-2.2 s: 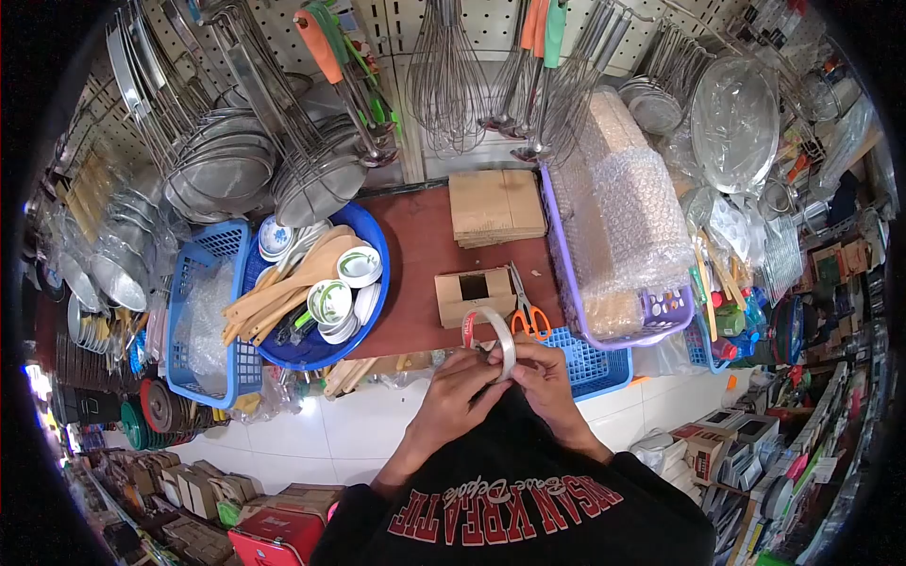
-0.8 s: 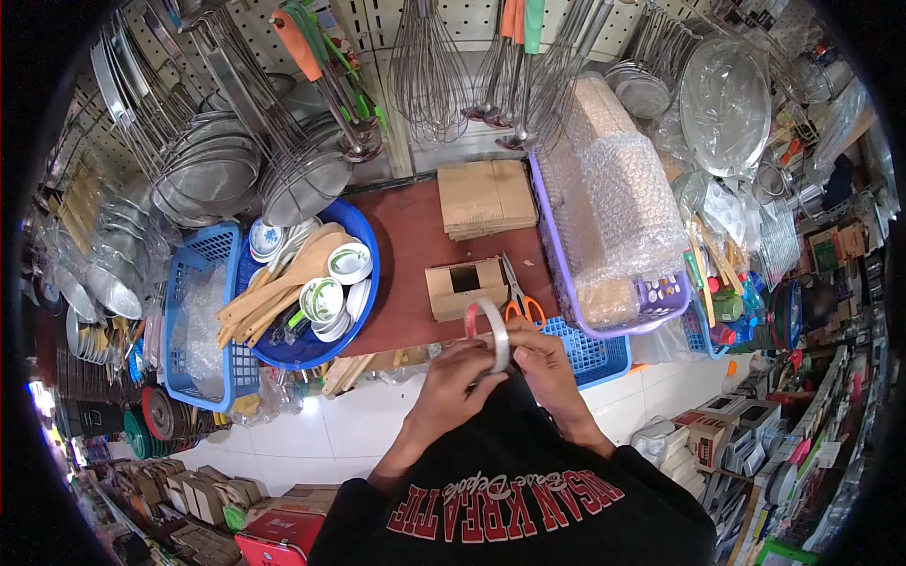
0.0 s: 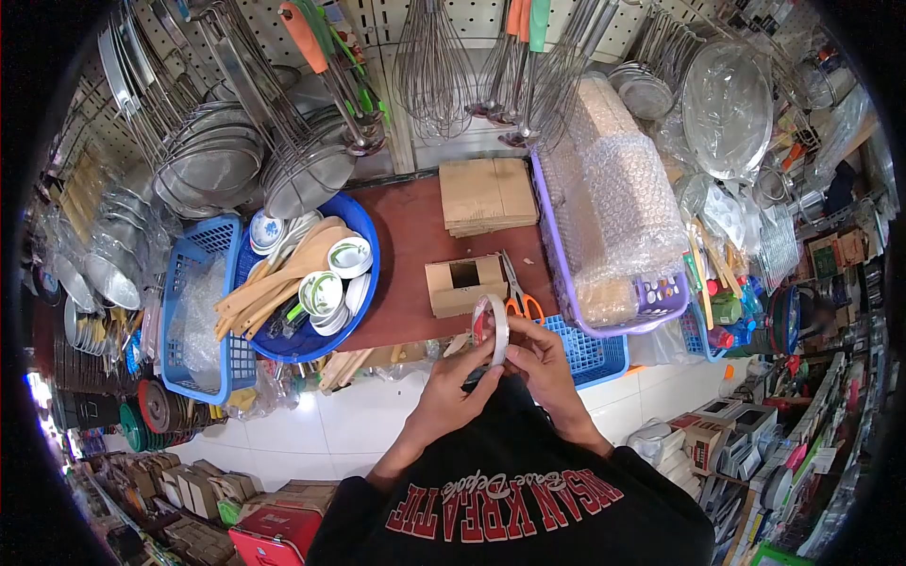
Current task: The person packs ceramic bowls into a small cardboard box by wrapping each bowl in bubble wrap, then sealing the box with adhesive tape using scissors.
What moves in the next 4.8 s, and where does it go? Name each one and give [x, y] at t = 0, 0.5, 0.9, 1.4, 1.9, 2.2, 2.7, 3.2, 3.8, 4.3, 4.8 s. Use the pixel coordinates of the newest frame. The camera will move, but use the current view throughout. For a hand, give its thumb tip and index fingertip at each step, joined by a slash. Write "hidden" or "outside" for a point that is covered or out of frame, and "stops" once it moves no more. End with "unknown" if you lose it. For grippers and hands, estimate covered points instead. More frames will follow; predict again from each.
roll of clear adhesive tape: [490, 330] [478, 333] [473, 335] [462, 342] [465, 343] [463, 347] [460, 353] [453, 360] stops
left hand: [497, 370]/[497, 336] [493, 371]/[490, 360] [489, 369]/[489, 362] [485, 374]/[490, 353] [489, 377]/[489, 354] [484, 380]/[482, 357] [473, 377]/[471, 358] [454, 370]/[447, 346] [463, 365]/[448, 336] [463, 365]/[451, 336] [454, 363]/[458, 364]
right hand: [503, 347]/[493, 318] [500, 359]/[488, 345] [500, 356]/[486, 348] [504, 352]/[497, 334] [499, 348]/[504, 341] [499, 353]/[497, 337] [494, 345]/[497, 338] [478, 351]/[479, 347] [471, 361]/[470, 357] [472, 362]/[471, 357] [515, 322]/[522, 311]

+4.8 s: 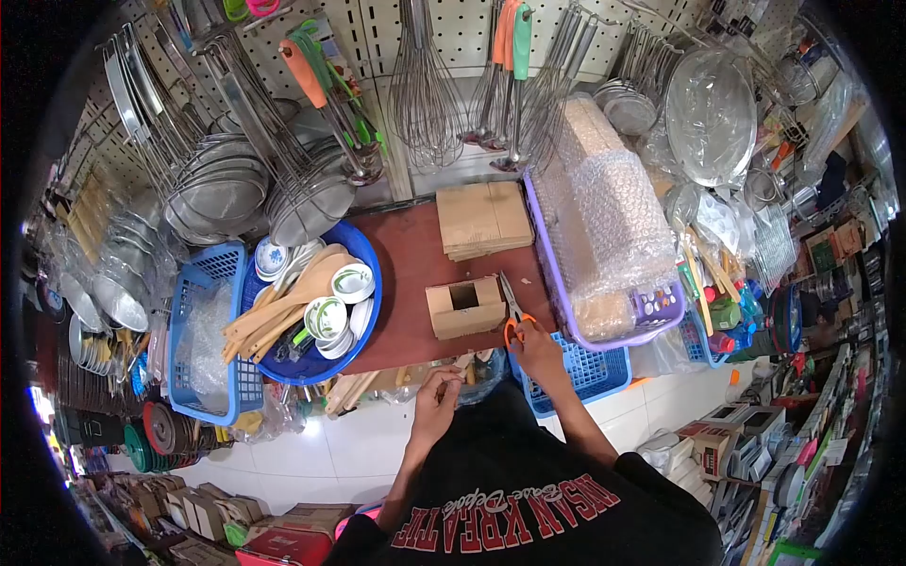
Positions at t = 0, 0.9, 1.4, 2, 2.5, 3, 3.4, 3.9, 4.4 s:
roll of clear adhesive tape: [453, 381] [427, 365] [422, 369] [422, 366] [399, 350] [402, 334] stops
orange-handled scissors: [515, 313] [516, 378] [475, 384] [475, 381] [515, 335] [521, 324] [514, 314] stops
left hand: [457, 381]/[461, 382] [406, 355]/[413, 355] [403, 360]/[411, 360] [422, 360]/[426, 358] [433, 361]/[409, 330] [442, 363]/[423, 326] [455, 373]/[419, 330] [486, 407]/[443, 336] [484, 389]/[447, 334]
right hand: [514, 340]/[521, 329] [521, 418]/[529, 372] [501, 399]/[493, 366] [497, 393]/[487, 362] [522, 361]/[520, 336] [525, 344]/[526, 325] [523, 330]/[527, 315] [491, 380]/[485, 376] [487, 379]/[486, 371]

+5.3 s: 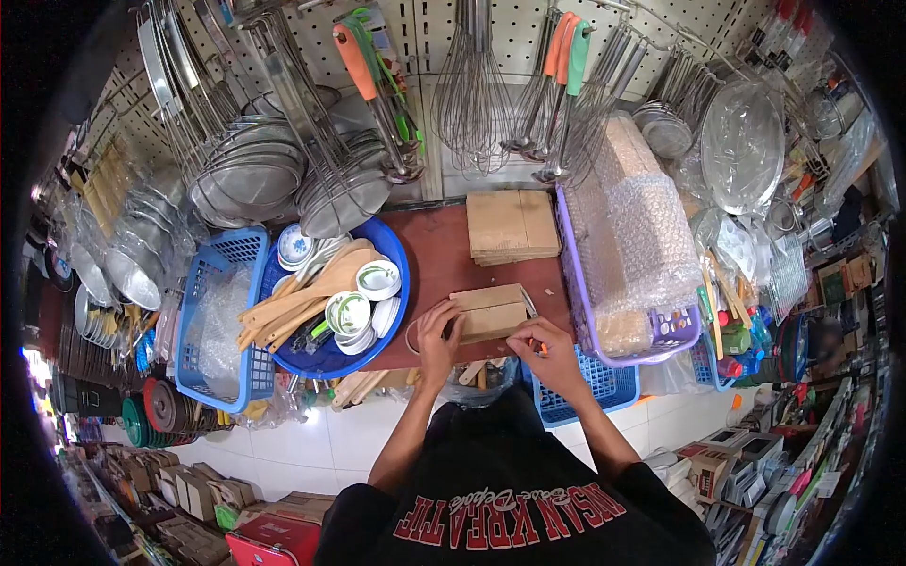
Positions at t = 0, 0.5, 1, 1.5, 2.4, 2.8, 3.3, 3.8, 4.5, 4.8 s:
small cardboard box: [488, 313] [487, 313] [486, 313] [485, 314] [482, 317] [481, 320] [484, 350] [489, 329] stops
left hand: [462, 318]/[458, 311] [461, 333]/[463, 312] [465, 334]/[464, 320] [465, 334]/[468, 322] [474, 345]/[476, 319] [470, 339]/[469, 315] [448, 322]/[465, 329] [450, 353]/[471, 360] [486, 344]/[477, 299] [489, 357]/[475, 300]
right hand: [513, 343]/[514, 337] [490, 319]/[493, 314] [474, 309]/[478, 303] [476, 300]/[486, 281] [477, 303]/[483, 283] [495, 296]/[498, 276] [526, 354]/[511, 319] [515, 349]/[515, 304] [516, 349]/[517, 305] [524, 347]/[517, 305]

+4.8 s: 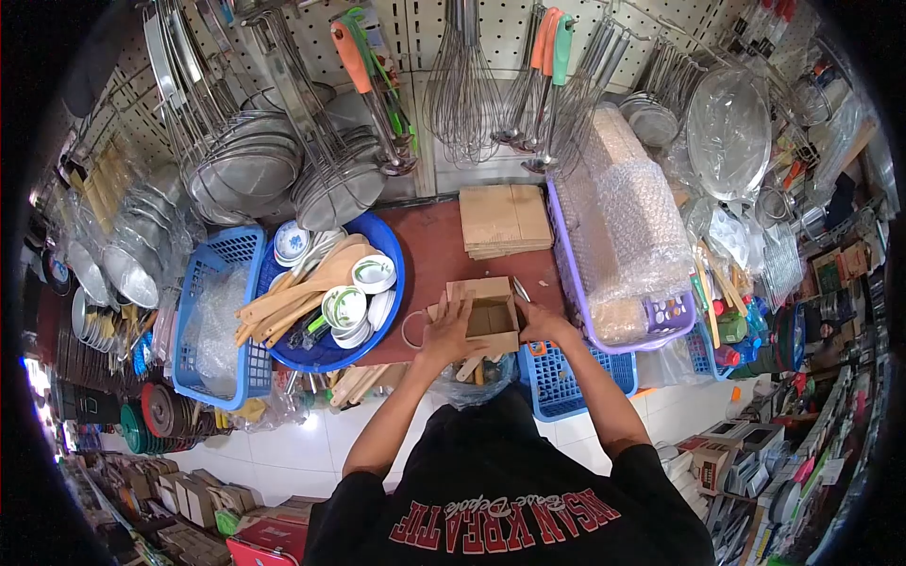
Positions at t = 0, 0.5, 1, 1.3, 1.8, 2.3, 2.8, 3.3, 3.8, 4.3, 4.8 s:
stack of small floral ceramic bowls: [292, 243] [292, 243] [292, 243] [292, 243] [292, 243] [292, 243] [292, 243] [292, 243] [290, 243] [294, 242] [277, 291]
left hand: [485, 347]/[469, 291] [484, 344]/[466, 294] [480, 346]/[467, 294] [479, 343]/[468, 293] [476, 346]/[470, 296] [475, 340]/[470, 294] [475, 343]/[458, 303] [321, 304]/[315, 289] [286, 257]/[266, 263] [285, 253]/[268, 244] [269, 305]/[241, 292]
right hand: [520, 336]/[511, 296] [483, 326]/[487, 287] [497, 343]/[494, 288] [501, 341]/[494, 287] [503, 340]/[501, 290] [511, 332]/[500, 288] [508, 348]/[498, 286] [372, 304]/[364, 287] [302, 249]/[298, 227] [299, 251]/[306, 230] [279, 282]/[277, 261]

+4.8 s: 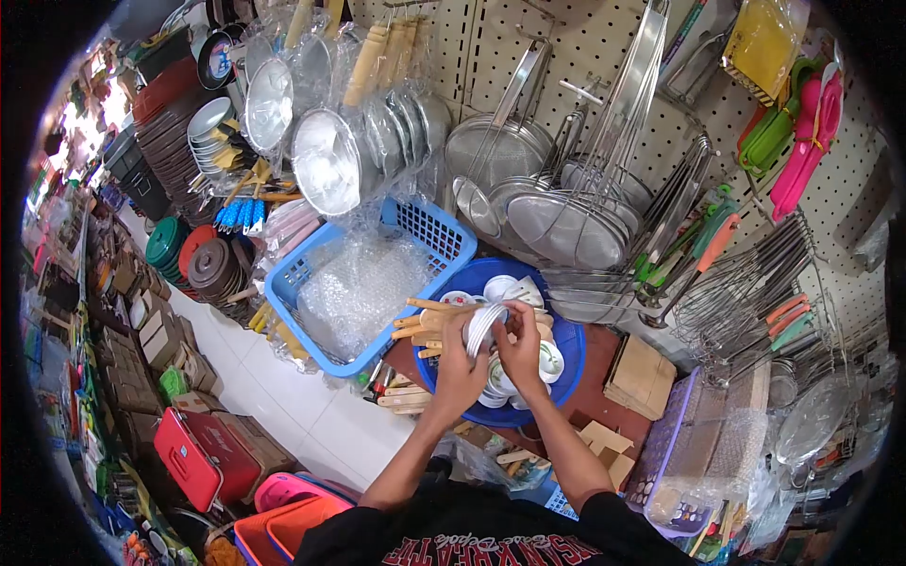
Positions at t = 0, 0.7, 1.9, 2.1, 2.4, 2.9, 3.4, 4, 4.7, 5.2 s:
stack of small floral ceramic bowls: [486, 328] [559, 465] [630, 510] [626, 506] [621, 498] [617, 485] [609, 483] [599, 496] [610, 477] [611, 477]
left hand: [486, 344]/[468, 311] [546, 480]/[553, 450] [622, 508]/[626, 486] [615, 502]/[622, 482] [603, 485]/[618, 479] [591, 459]/[611, 462] [586, 448]/[602, 448] [589, 482]/[600, 476] [574, 447]/[590, 448] [584, 457]/[597, 451]
right hand: [493, 322]/[505, 304] [575, 456]/[586, 446] [651, 509]/[657, 501] [648, 506]/[654, 497] [646, 500]/[655, 493] [645, 498]/[651, 494] [634, 502]/[642, 493] [620, 499]/[632, 487] [648, 493]/[649, 487] [639, 482]/[642, 473]

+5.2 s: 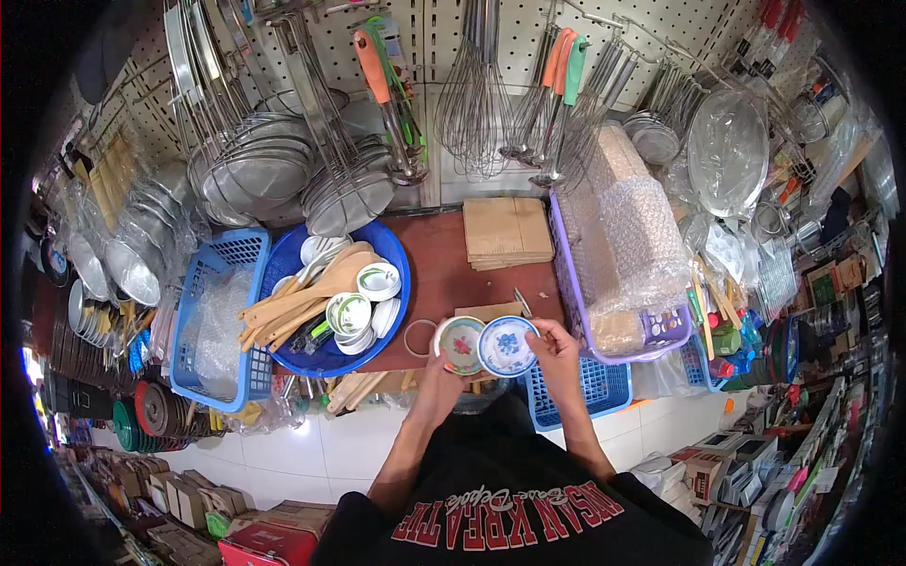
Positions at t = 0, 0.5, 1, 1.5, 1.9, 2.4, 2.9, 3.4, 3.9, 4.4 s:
stack of small floral ceramic bowls: [493, 347] [494, 356] [497, 347] [500, 330] [489, 332] [484, 328] stops
left hand: [440, 345]/[463, 330] [483, 365]/[479, 341] [473, 349]/[484, 329] [474, 329]/[476, 317] [468, 337]/[469, 319] [463, 331]/[466, 318] [468, 324]/[466, 308] [449, 322]/[417, 308] [471, 355]/[455, 318] [465, 352]/[457, 319]
right hand: [527, 335]/[526, 323] [514, 348]/[519, 337] [523, 343]/[516, 334] [522, 334]/[521, 321] [507, 336]/[511, 322] [501, 333]/[503, 317] [513, 323]/[512, 306] [518, 326]/[525, 314] [508, 338]/[517, 310] [516, 340]/[512, 315]

